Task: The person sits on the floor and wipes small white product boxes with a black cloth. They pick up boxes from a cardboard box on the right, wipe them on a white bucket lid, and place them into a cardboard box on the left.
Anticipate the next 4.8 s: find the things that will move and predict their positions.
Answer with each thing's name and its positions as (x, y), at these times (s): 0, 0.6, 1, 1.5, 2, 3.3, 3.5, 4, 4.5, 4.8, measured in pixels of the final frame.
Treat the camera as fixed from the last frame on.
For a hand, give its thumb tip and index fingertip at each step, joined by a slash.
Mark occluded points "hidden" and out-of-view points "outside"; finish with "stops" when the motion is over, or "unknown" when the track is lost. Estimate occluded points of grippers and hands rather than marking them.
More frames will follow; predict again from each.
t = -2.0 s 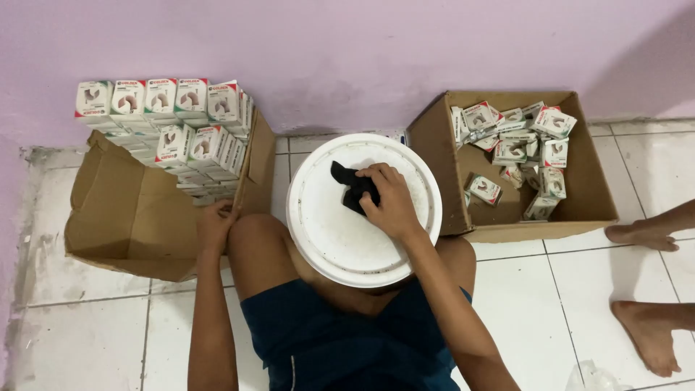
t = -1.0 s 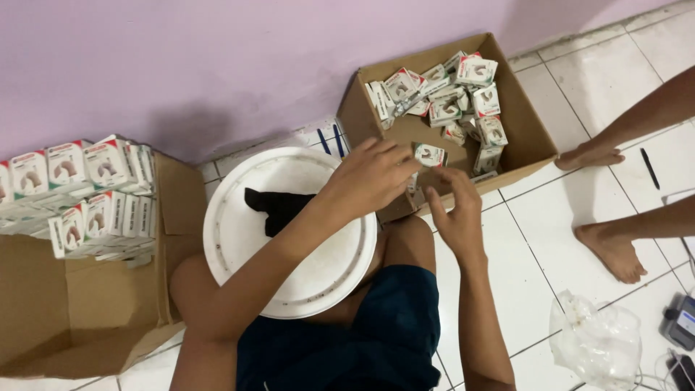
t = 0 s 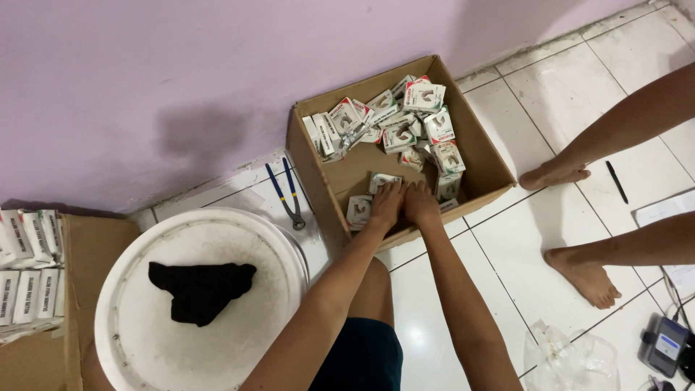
black cloth: (202, 289) (202, 289) (202, 289) (202, 289) (202, 289) (193, 274) (226, 277) (221, 317) (215, 341) (209, 342)
small white product box: (386, 186) (389, 185) (389, 188) (393, 190) (399, 177) (125, 330) (172, 334) (192, 329) (182, 333) (174, 339)
left hand: (391, 210)/(404, 187) (386, 211)/(393, 177) (391, 210)/(398, 183) (388, 209)/(384, 178) (400, 193)/(386, 160) (142, 360)/(98, 315) (189, 371)/(171, 312) (203, 366)/(186, 305) (192, 371)/(161, 294) (185, 375)/(135, 295)
right hand: (413, 207)/(414, 186) (405, 199)/(403, 179) (404, 202)/(408, 188) (409, 198)/(409, 187) (406, 181)/(413, 178) (191, 321)/(174, 303) (211, 315)/(204, 292) (195, 365)/(185, 327) outside/(176, 360) outside/(163, 347)

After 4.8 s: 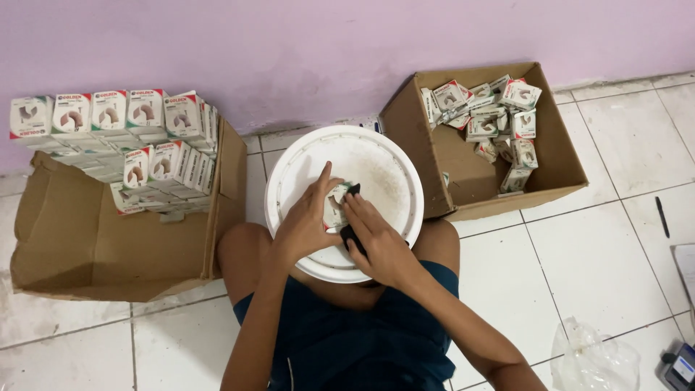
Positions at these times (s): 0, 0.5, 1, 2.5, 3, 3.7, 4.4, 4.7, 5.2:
left hand: (341, 238)/(329, 163) (337, 235)/(327, 160) (333, 235)/(327, 159) (331, 231)/(329, 160) (345, 235)/(330, 164) (344, 241)/(336, 171) (345, 236)/(346, 190) stops
right hand: (348, 240)/(343, 205) (346, 238)/(339, 210) (345, 239)/(336, 217) (342, 231)/(334, 210) (346, 212)/(343, 187) (335, 230)/(324, 206) (360, 221)/(348, 200) (354, 232)/(341, 213) (358, 224)/(345, 206)

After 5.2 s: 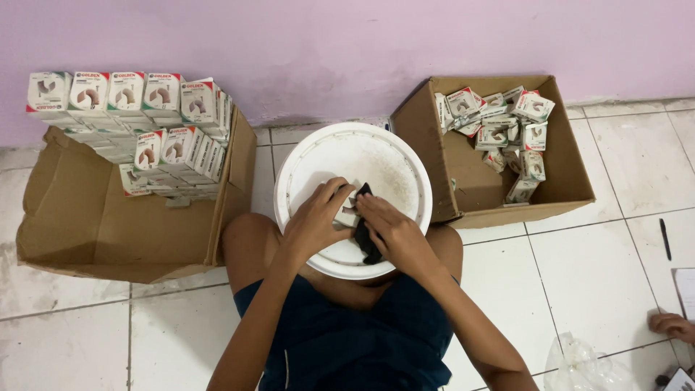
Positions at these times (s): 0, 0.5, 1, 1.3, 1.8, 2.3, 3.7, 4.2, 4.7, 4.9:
black cloth: (367, 228) (369, 224) (361, 229) (363, 225) (373, 212) (372, 215) (377, 214) (377, 214) (377, 214) (373, 222)
left hand: (353, 232)/(354, 190) (353, 232)/(354, 190) (345, 230)/(353, 192) (348, 231)/(354, 192) (357, 235)/(354, 192) (361, 242)/(359, 190) (363, 245)/(362, 191) (363, 245)/(363, 191) (362, 242)/(359, 189) (356, 240)/(359, 188)
right hand: (367, 223)/(355, 204) (368, 218)/(357, 200) (357, 231)/(342, 212) (363, 223)/(351, 204) (369, 200)/(364, 177) (398, 216)/(377, 182) unknown

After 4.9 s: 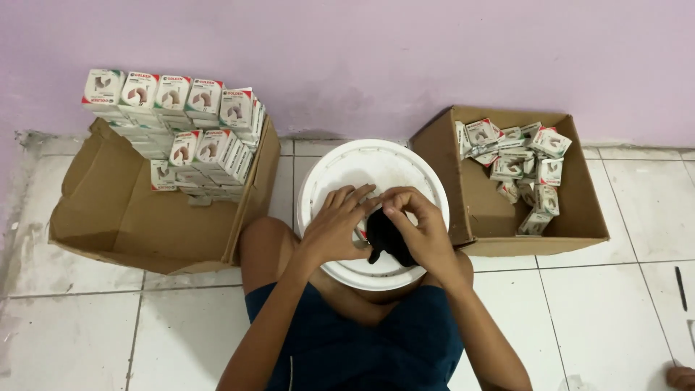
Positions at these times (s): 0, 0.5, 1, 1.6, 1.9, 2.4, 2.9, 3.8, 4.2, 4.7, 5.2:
black cloth: (389, 236) (393, 224) (379, 224) (393, 209) (384, 205) (388, 206) (400, 222) (397, 224) (397, 220) (396, 221) (395, 234)
small white product box: (366, 226) (367, 211) (366, 208) (363, 212) (360, 214) (368, 213) (374, 216) (365, 205) stops
left hand: (372, 252)/(380, 201) (369, 243)/(370, 184) (354, 239)/(359, 174) (363, 240)/(357, 172) (372, 237)/(357, 173) (372, 239)/(368, 171) (382, 246)/(373, 197) (368, 235)/(365, 192) (366, 230)/(366, 193) stops
right hand: (390, 208)/(392, 209) (389, 212)/(391, 192) (362, 230)/(363, 211) (372, 208)/(372, 193) (359, 211)/(359, 204) (366, 212)/(368, 195) (383, 214)/(381, 196) (381, 214)/(378, 199) (381, 209)/(378, 195) (377, 210)/(375, 196) (379, 216)/(378, 202)

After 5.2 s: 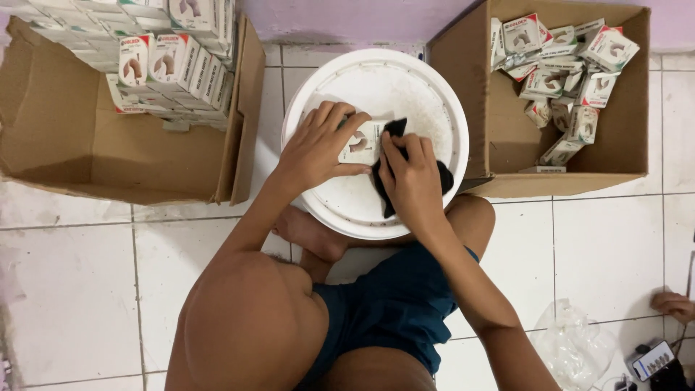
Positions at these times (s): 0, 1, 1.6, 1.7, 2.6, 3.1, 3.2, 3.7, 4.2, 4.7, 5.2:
black cloth: (403, 169) (391, 180) (391, 159) (378, 149) (373, 148) (368, 154) (371, 156) (369, 165) (373, 176) (374, 164) (399, 167)
left hand: (366, 168)/(368, 122) (359, 163)/(368, 120) (364, 164)/(366, 104) (360, 165)/(362, 93) (345, 164)/(350, 87) (345, 164)/(345, 90) (346, 165)/(344, 89) (343, 152)/(343, 85) (339, 157)/(345, 89) (335, 158)/(346, 88) (352, 163)/(350, 90)
right hand: (384, 154)/(383, 136) (364, 171)/(362, 154) (385, 156)/(388, 128) (347, 159)/(359, 121) (351, 154)/(346, 124) (342, 159)/(337, 132) (350, 158)/(347, 132) (344, 163)/(339, 144) (348, 176)/(342, 151) (350, 163)/(342, 138) (382, 165)/(375, 138)

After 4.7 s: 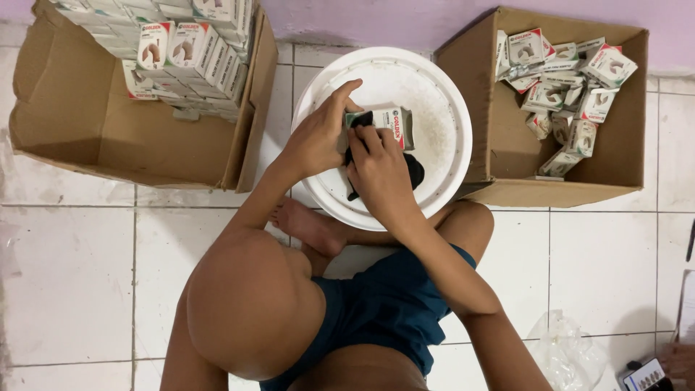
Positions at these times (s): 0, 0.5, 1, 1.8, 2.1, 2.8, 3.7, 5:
black cloth: (380, 159) (405, 162) (403, 143) (407, 197) (445, 180) (441, 173) stops
left hand: (343, 152)/(358, 84) (359, 157)/(362, 86) (359, 160)/(361, 85) (359, 161)/(369, 102) (371, 168)/(387, 102) (391, 160)/(409, 121) (390, 158)/(403, 128) (386, 150)/(398, 122)
right hand: (357, 158)/(351, 133) (388, 160)/(383, 134) (389, 139)/(384, 114) (397, 173)/(395, 169) (416, 155)/(423, 131) (405, 164)/(413, 123) (407, 148)/(409, 142) (402, 152)/(399, 164)

